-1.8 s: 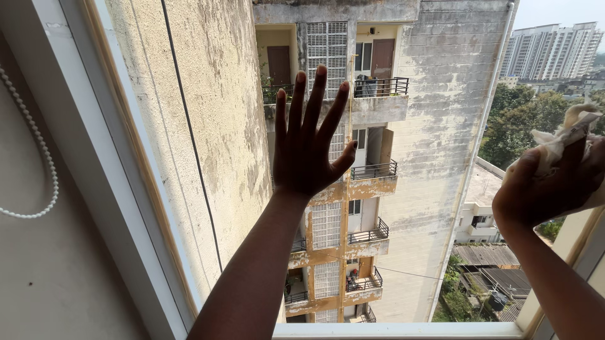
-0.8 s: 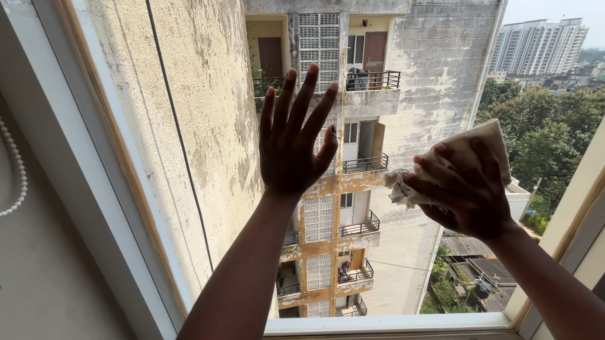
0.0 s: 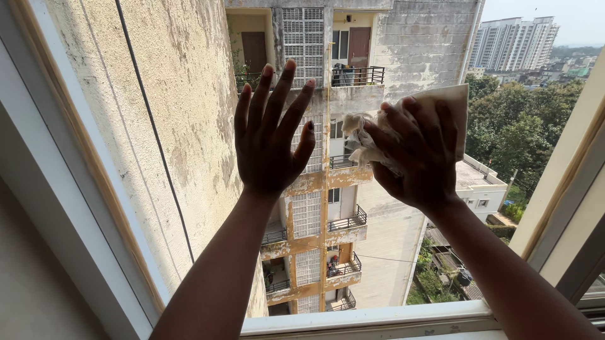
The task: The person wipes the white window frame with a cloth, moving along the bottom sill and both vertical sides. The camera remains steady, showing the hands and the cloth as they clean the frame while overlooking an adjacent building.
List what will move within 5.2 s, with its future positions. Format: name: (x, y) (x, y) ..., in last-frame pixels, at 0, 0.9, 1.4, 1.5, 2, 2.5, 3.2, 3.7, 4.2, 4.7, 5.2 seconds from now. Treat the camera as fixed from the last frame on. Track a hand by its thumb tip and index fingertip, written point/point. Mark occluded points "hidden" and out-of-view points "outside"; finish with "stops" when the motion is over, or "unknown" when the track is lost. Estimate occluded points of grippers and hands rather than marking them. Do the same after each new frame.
off-white cleaning cloth: (414, 129) (387, 101) (368, 111) (357, 106) (366, 120) (355, 142) (331, 123) (307, 111) (306, 109) (307, 107) (316, 101)
left hand: (309, 118)/(309, 82) (313, 132)/(295, 81) (309, 136)/(288, 84) (307, 136)/(286, 84) (309, 128)/(290, 83) (317, 141)/(294, 90) (318, 148)/(293, 90) (335, 150)/(296, 94) (337, 149)/(304, 97) (338, 153)/(306, 103) (329, 135)/(316, 92)
right hand: (368, 156)/(366, 127) (355, 108)/(342, 74) (324, 137)/(329, 126) (318, 132)/(321, 111) (325, 146)/(347, 104) (324, 170)/(320, 141) (311, 161)/(295, 122) (308, 155)/(294, 104) (304, 133)/(315, 90) (309, 139)/(316, 94) (312, 140)/(323, 90)

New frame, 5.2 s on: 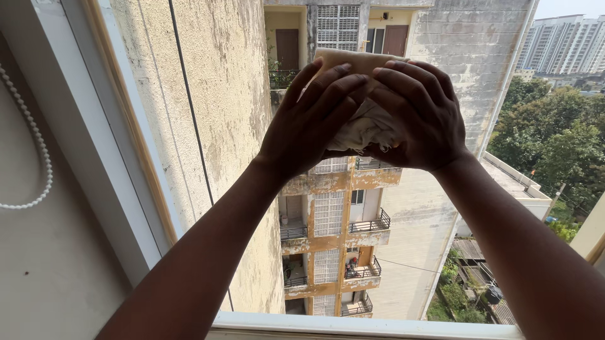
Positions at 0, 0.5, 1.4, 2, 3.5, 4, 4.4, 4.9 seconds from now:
off-white cleaning cloth: (359, 102) (343, 130) (291, 103) (299, 120) (236, 80) (250, 107) (219, 94) (222, 103)
left hand: (368, 138)/(360, 93) (350, 158)/(335, 126) (312, 141)/(314, 100) (317, 150)/(319, 120) (287, 125)/(260, 64) (264, 134)/(264, 91) (255, 123)/(227, 75) (245, 130)/(234, 92)
right hand: (351, 143)/(368, 92) (361, 143)/(368, 84) (349, 138)/(351, 90) (351, 135)/(362, 96) (312, 117)/(313, 71) (281, 130)/(277, 100) (283, 126)/(281, 94) (289, 124)/(270, 94)

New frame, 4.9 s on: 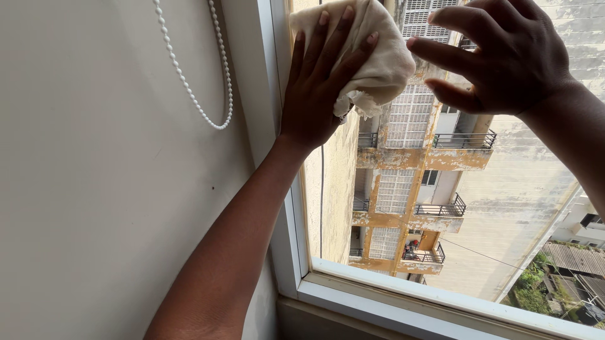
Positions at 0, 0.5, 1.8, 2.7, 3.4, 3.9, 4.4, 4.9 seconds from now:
off-white cleaning cloth: (354, 54) (366, 92) (373, 39) (341, 98) (338, 113) (403, 107) (403, 155) (413, 152)
left hand: (370, 85)/(372, 41) (371, 117)/(389, 79) (344, 114)/(329, 38) (340, 120)/(329, 36) (346, 121)/(335, 33) (352, 118)/(328, 34) (381, 116)/(352, 45) (379, 121)/(360, 66)
right hand: (427, 79)/(414, 43) (425, 89)/(412, 43) (348, 80)/(352, 56) (305, 142)/(305, 103) (300, 156)/(303, 115) (354, 143)/(388, 89) (366, 188)/(374, 144) (372, 190)/(384, 141)

